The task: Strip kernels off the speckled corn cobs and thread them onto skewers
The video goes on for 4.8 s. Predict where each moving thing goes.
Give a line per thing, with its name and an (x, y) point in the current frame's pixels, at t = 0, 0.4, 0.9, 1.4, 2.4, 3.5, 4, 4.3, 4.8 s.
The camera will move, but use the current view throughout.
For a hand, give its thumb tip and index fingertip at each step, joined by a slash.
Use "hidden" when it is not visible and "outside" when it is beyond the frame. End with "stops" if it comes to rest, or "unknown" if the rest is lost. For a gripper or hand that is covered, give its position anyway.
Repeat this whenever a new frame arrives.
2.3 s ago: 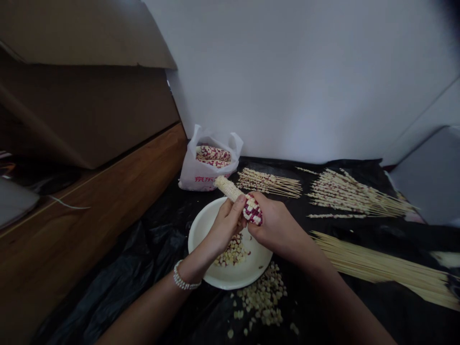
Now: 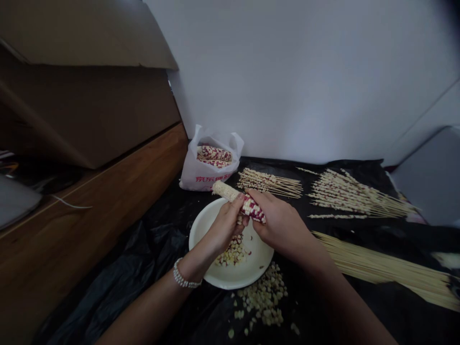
left hand: (244, 194)/(244, 216) (248, 200)/(248, 218) (245, 196)/(247, 215) (244, 196)/(246, 214) (240, 194)/(247, 213) (244, 194)/(247, 212) (249, 211)/(246, 218) (248, 199)/(247, 216) (240, 193)/(245, 210)
right hand: (258, 218)/(245, 193) (259, 219)/(250, 210) (254, 220)/(251, 212) (251, 219)/(250, 211) (255, 221)/(252, 213) (258, 215)/(249, 198) (257, 221)/(248, 207) (257, 221)/(249, 209) (252, 221)/(247, 211)

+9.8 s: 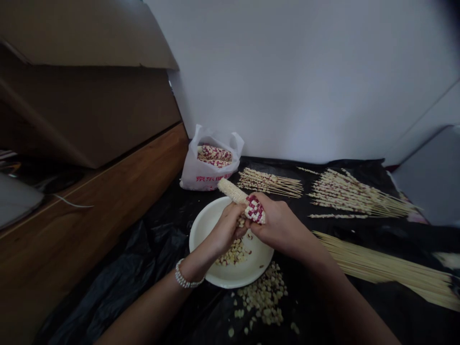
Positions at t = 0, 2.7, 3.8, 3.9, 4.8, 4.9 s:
left hand: (250, 204)/(247, 217) (238, 194)/(246, 202) (236, 193)/(244, 210) (234, 193)/(246, 209) (237, 195)/(248, 206) (236, 196)/(245, 210)
right hand: (254, 221)/(249, 209) (250, 221)/(240, 205) (248, 218)/(244, 204) (252, 218)/(247, 208) (248, 220)/(242, 209) (246, 219)/(241, 207)

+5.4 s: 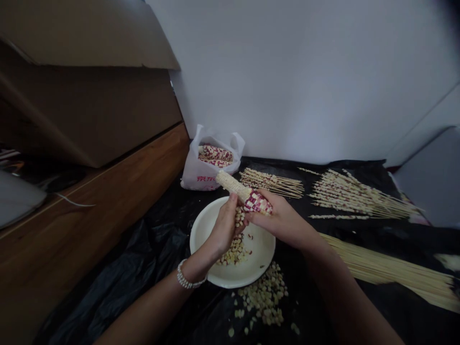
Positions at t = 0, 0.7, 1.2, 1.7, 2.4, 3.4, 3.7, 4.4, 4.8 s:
right hand: (249, 216)/(246, 204) (249, 219)/(244, 207) (251, 218)/(248, 209) (248, 219)/(245, 208) (251, 220)/(246, 208) (252, 220)/(247, 209) (253, 217)/(248, 205) (266, 206)/(255, 186) (260, 200)/(249, 186)

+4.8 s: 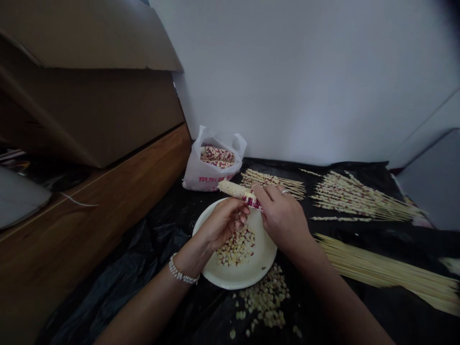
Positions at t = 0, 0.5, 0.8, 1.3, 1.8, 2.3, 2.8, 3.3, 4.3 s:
left hand: (246, 203)/(245, 208) (244, 206)/(239, 207) (244, 204)/(241, 208) (245, 203)/(244, 204) (247, 202)/(246, 207) (242, 208)/(241, 211) (247, 202)/(239, 196) (244, 205)/(248, 200) (240, 206)/(241, 207)
right hand: (262, 201)/(252, 187) (258, 201)/(248, 187) (261, 210)/(250, 188) (262, 208)/(250, 188) (262, 212)/(249, 187) (260, 215)/(247, 193) (262, 212)/(252, 194) (260, 216)/(250, 200) (258, 218)/(246, 202)

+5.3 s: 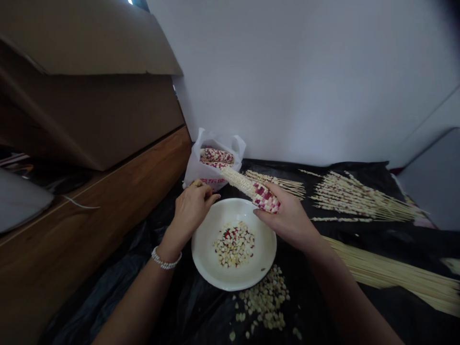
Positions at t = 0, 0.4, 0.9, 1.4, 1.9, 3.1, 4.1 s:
partly stripped purple and white corn cob: (252, 190) (248, 189) (239, 195) (236, 197) stops
left hand: (215, 195)/(212, 199) (242, 206)/(238, 195) (245, 193)/(241, 197) (246, 208)/(240, 201) (242, 192)/(241, 209) (245, 216)/(242, 211) (236, 189)/(244, 211)
right hand: (260, 209)/(253, 189) (257, 207)/(253, 186) (252, 210)/(247, 188) (253, 214)/(246, 191) (258, 211)/(249, 187) (254, 218)/(247, 195) (255, 212)/(246, 191)

